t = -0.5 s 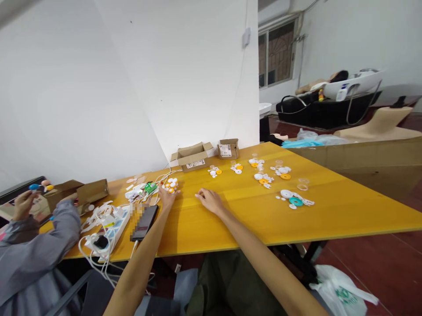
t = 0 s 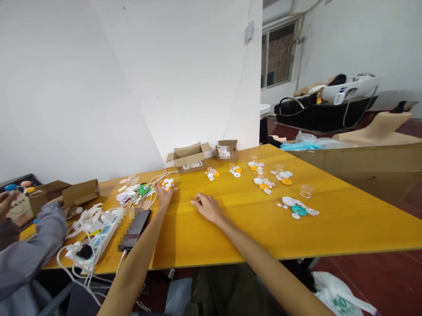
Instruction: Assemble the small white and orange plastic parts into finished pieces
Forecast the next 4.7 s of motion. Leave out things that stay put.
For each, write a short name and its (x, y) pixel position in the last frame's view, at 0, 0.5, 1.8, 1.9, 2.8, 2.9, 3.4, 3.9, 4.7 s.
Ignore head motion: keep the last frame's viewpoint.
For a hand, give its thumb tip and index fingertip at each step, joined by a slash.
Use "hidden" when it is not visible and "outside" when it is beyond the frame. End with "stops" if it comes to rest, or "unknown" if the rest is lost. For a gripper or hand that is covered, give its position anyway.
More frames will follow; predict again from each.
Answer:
clear plastic shell: (210, 169) (210, 169) (211, 171) (211, 171) (206, 184) (205, 185) (202, 193) stops
round white plastic disc: (210, 176) (210, 176) (210, 176) (211, 176) hidden hidden hidden hidden (198, 199)
right hand: (192, 202)/(192, 201) (194, 204)/(194, 203) (210, 162)/(210, 172) (209, 163)/(210, 172) (203, 179)/(204, 182) (203, 180)/(204, 184) (201, 187)/(202, 191) (201, 193)/(202, 193) (200, 189)/(202, 194)

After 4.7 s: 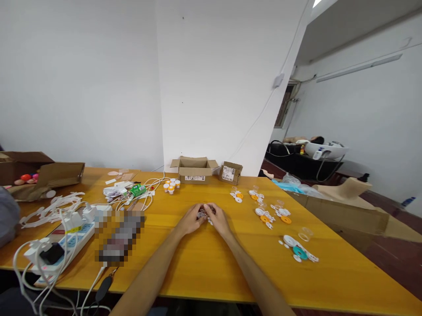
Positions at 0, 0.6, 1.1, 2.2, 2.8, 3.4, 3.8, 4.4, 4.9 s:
round orange plastic base: hidden (214, 218) (215, 219) hidden hidden (213, 222) (210, 225) (207, 230) (207, 229)
clear plastic shell: (208, 210) (214, 209) (216, 208) (223, 209) stops
left hand: (205, 217)/(207, 209) (205, 218)/(207, 210) (200, 217)/(207, 213) (204, 223)/(211, 217) (206, 223)/(212, 221) (202, 222)/(210, 216) (198, 221)/(208, 214) stops
right hand: (204, 204)/(202, 210) (214, 200)/(210, 206) (215, 200)/(213, 205) (217, 220)/(210, 220) (219, 221)/(216, 225) (213, 224)/(211, 224) (211, 227)/(208, 226) (207, 233)/(205, 230) (218, 221)/(209, 218)

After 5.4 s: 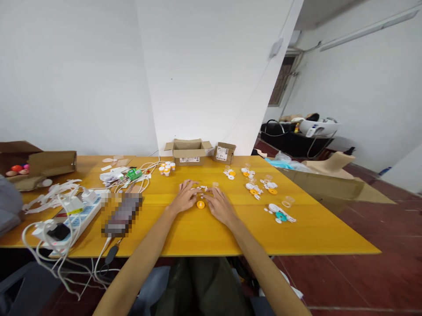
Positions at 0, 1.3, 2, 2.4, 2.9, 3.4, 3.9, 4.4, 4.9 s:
left hand: (193, 197)/(204, 194) (200, 203)/(202, 200) (202, 207)/(202, 203) (203, 207)/(202, 203) (203, 207)/(202, 204) (204, 207)/(203, 203) (203, 207)/(202, 204) (202, 207)/(204, 203) (199, 200)/(202, 197)

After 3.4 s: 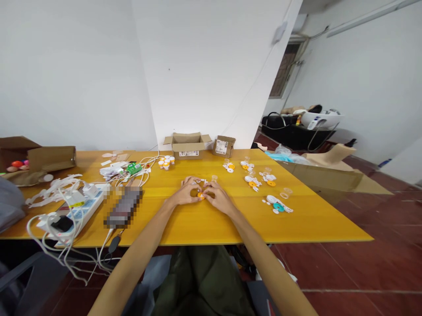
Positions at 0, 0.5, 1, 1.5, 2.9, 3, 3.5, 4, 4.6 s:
left hand: (203, 199)/(202, 196) (203, 199)/(201, 196) (202, 200)/(203, 196) (198, 193)/(202, 190) (200, 194)/(199, 197) (200, 194)/(199, 197) (199, 194)/(200, 196) (194, 189)/(199, 189) (195, 188)/(200, 191)

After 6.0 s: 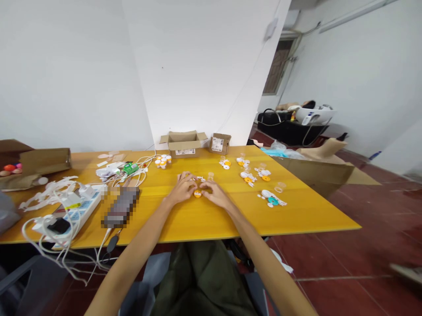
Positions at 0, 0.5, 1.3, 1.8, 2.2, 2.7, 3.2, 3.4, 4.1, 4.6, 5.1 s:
left hand: (195, 188)/(196, 192) (196, 192)/(198, 195) (196, 193)/(198, 195) (197, 193)/(198, 195) (197, 194)/(197, 195) (197, 194)/(197, 196) (197, 194)/(199, 195) (197, 194)/(198, 196) (197, 194)/(198, 197) (197, 192)/(199, 194) (188, 184)/(191, 179)

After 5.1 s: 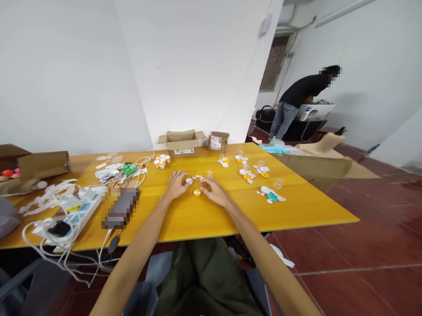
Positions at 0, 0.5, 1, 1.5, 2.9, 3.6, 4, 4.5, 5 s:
small white plastic shaft: (199, 176) (199, 176) (198, 178) (197, 179) (194, 180) (192, 182) (193, 180) (194, 179) (189, 177)
right hand: (200, 189)/(197, 186) (207, 183)/(201, 179) (203, 186)/(197, 183) (202, 187)/(197, 183) (203, 189)/(192, 183) (205, 186)/(199, 187) (206, 184)/(201, 182) (205, 183)/(201, 184) (203, 187)/(206, 189)

